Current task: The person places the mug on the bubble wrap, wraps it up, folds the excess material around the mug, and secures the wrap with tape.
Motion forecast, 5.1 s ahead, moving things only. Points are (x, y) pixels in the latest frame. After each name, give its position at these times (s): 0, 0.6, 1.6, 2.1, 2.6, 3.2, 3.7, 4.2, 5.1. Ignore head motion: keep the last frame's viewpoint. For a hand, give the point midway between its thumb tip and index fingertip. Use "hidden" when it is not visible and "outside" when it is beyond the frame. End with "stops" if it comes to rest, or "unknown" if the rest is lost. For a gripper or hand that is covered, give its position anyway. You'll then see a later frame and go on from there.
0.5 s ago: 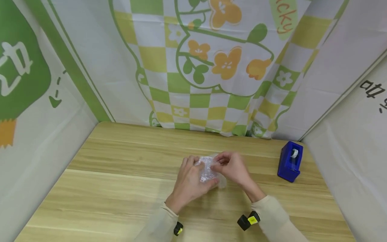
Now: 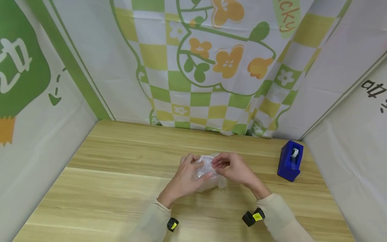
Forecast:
right hand: (208, 166) (208, 167) (210, 169) (223, 166) (281, 160) (281, 165) (288, 164) (286, 165) (288, 169)

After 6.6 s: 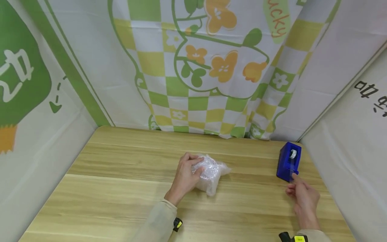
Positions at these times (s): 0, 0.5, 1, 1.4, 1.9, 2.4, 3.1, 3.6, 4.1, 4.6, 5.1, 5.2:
strip of clear tape: (293, 169) (293, 168) (293, 169) (293, 169) (293, 169) (292, 172) (291, 173) (291, 173) (288, 175) (283, 175) (271, 169) (266, 168)
right hand: (284, 174) (284, 171) (282, 171) (282, 170) (281, 170) (282, 170) (281, 171) (281, 171) (278, 172) (273, 171) (260, 167) (257, 167)

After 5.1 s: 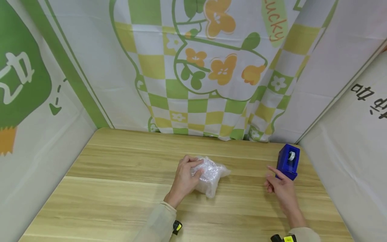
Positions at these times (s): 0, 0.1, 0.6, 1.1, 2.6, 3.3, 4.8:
strip of clear tape: (270, 171) (265, 170) (249, 167) (234, 164) (207, 162) stops
right hand: (259, 168) (256, 168) (241, 166) (227, 163) (201, 161) (201, 163) (202, 159)

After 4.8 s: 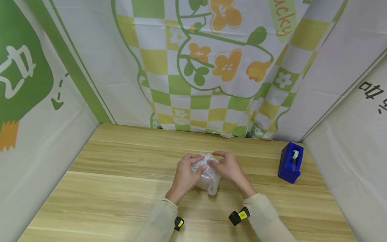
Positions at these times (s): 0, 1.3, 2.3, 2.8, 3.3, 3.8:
left hand: (199, 161) (199, 161) (200, 161) (199, 160) (192, 163) (192, 166)
right hand: (204, 157) (203, 154) (205, 154) (213, 149) (215, 169) (209, 172)

